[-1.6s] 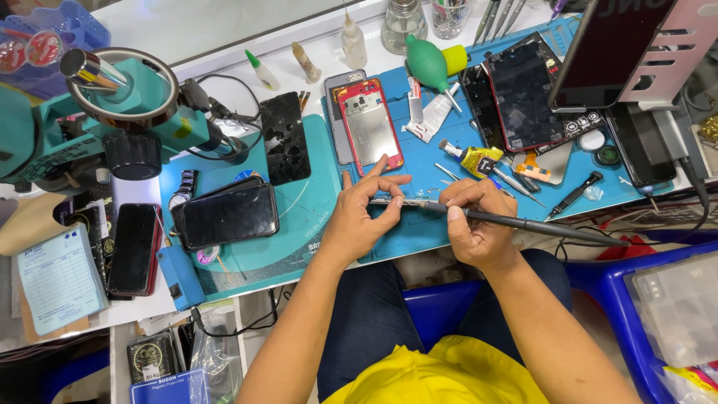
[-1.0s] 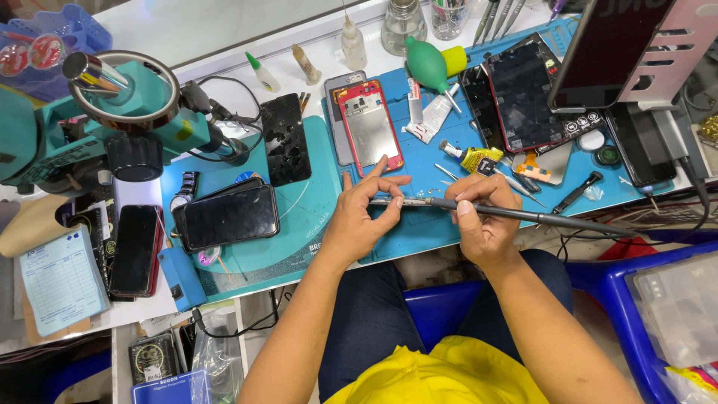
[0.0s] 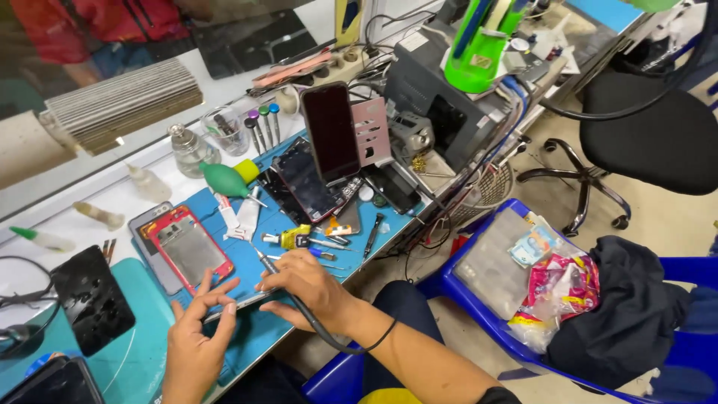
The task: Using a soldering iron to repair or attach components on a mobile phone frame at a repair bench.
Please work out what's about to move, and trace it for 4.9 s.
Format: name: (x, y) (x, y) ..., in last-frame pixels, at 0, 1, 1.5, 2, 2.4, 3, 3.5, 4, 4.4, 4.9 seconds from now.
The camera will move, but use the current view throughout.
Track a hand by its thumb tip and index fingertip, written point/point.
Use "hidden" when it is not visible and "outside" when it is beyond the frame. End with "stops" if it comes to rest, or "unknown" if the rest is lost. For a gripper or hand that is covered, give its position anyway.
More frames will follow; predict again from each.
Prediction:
black soldering iron: (292, 295) (304, 294) (314, 300) (316, 294) (313, 303) (313, 306) (305, 314) (304, 284) (310, 273) (302, 277)
thin silver-edged phone body: (242, 304) (252, 302) (251, 307) (255, 308) (248, 308) (247, 314) (242, 320) (246, 318) (239, 322) (241, 326)
left hand: (232, 305)/(235, 311) (236, 304)/(226, 292) (186, 346)/(188, 320) (153, 378)/(158, 367) (216, 362)/(211, 355) (195, 327)/(191, 326) (205, 313)/(201, 312) (205, 312)/(202, 312) (206, 307)/(207, 309) (211, 307)/(209, 307)
right hand: (260, 309)/(262, 287) (272, 301)/(280, 285) (275, 297)/(283, 281) (273, 296)/(286, 285) (271, 297)/(280, 281) (275, 309)/(284, 295) (266, 318)/(274, 304) (285, 281)/(275, 250) (276, 269)/(266, 268) (272, 276)/(265, 282)

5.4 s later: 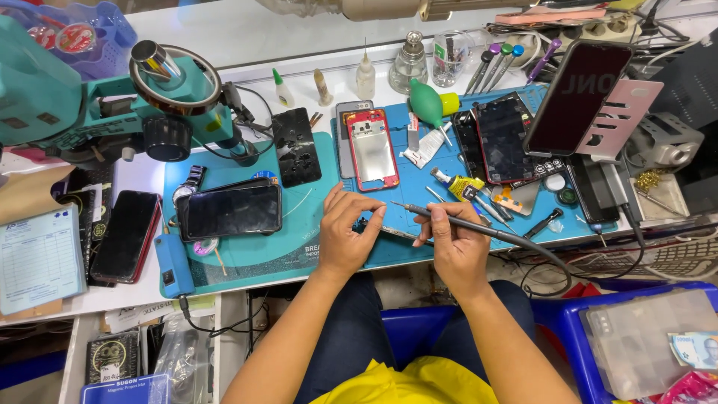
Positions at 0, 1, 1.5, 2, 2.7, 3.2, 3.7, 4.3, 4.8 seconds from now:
left hand: (386, 206)/(385, 205) (383, 205)/(382, 205) (351, 211)/(356, 192) (371, 217)/(383, 202) (371, 214)/(382, 191) stops
right hand: (437, 209)/(427, 209) (437, 210)/(427, 210) (446, 207)/(436, 206) (442, 212)/(442, 210) (442, 215)/(441, 208) (438, 208)/(435, 203) stops

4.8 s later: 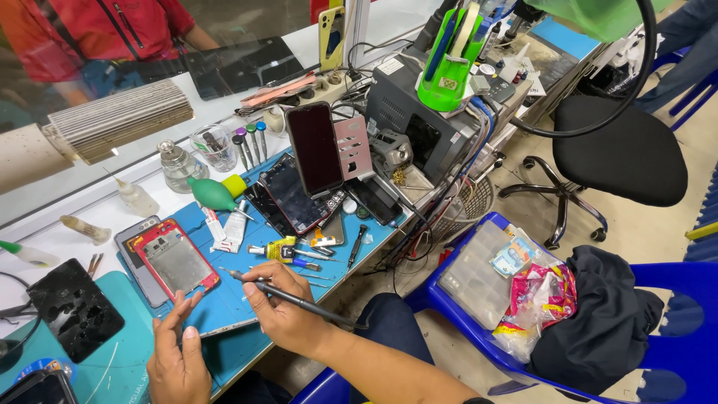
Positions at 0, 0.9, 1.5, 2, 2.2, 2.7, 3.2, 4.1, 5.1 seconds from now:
black soldering iron: (283, 294) (282, 295) (284, 295) (285, 295) (282, 295) (287, 296) (304, 282) (299, 281) (301, 290)
left hand: (187, 328)/(189, 300) (188, 328)/(189, 300) (187, 329)/(191, 300) (187, 328)/(194, 298) (188, 327)/(195, 298) (191, 326)/(198, 296) (189, 325)/(204, 307) (215, 321)/(221, 322) (216, 322)/(221, 326)
right hand: (249, 285)/(245, 278) (250, 286)/(247, 280) (250, 286)/(246, 279) (250, 286)/(247, 280) (250, 286)/(246, 279) (247, 289)/(250, 282) (273, 275)/(271, 272) (273, 279)/(271, 273) (272, 291)/(271, 301)

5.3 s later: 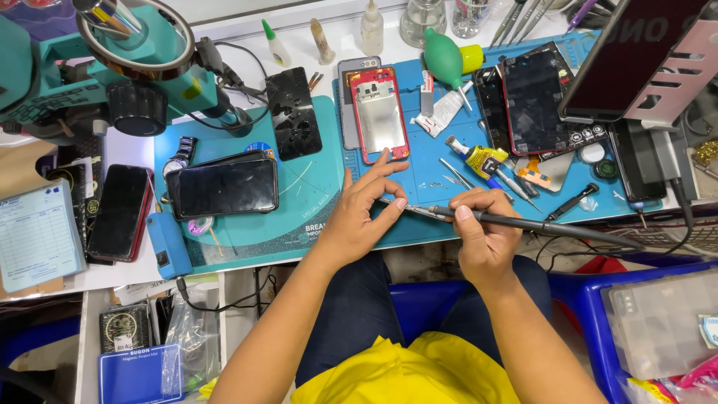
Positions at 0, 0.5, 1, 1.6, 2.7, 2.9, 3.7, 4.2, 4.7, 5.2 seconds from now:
right hand: (466, 201)/(457, 210) (460, 203)/(450, 210) (458, 205)/(452, 212) (458, 206)/(451, 213) (455, 210)/(447, 216) stops

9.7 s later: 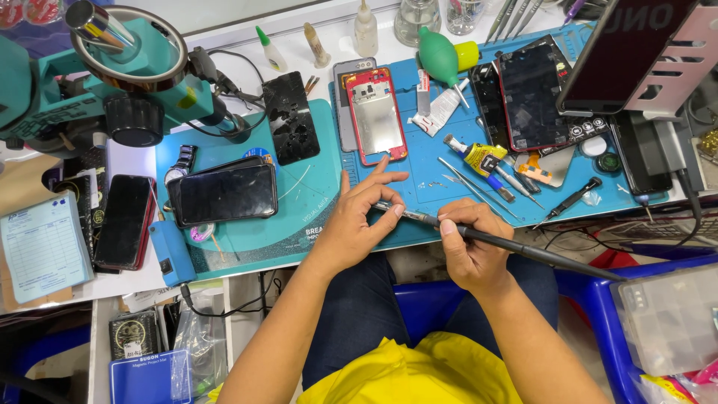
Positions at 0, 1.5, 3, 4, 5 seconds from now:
black soldering iron: (488, 238) (494, 236) (485, 250) stops
right hand: (448, 216)/(443, 222) (460, 213)/(455, 220) (448, 227)/(444, 230) stops

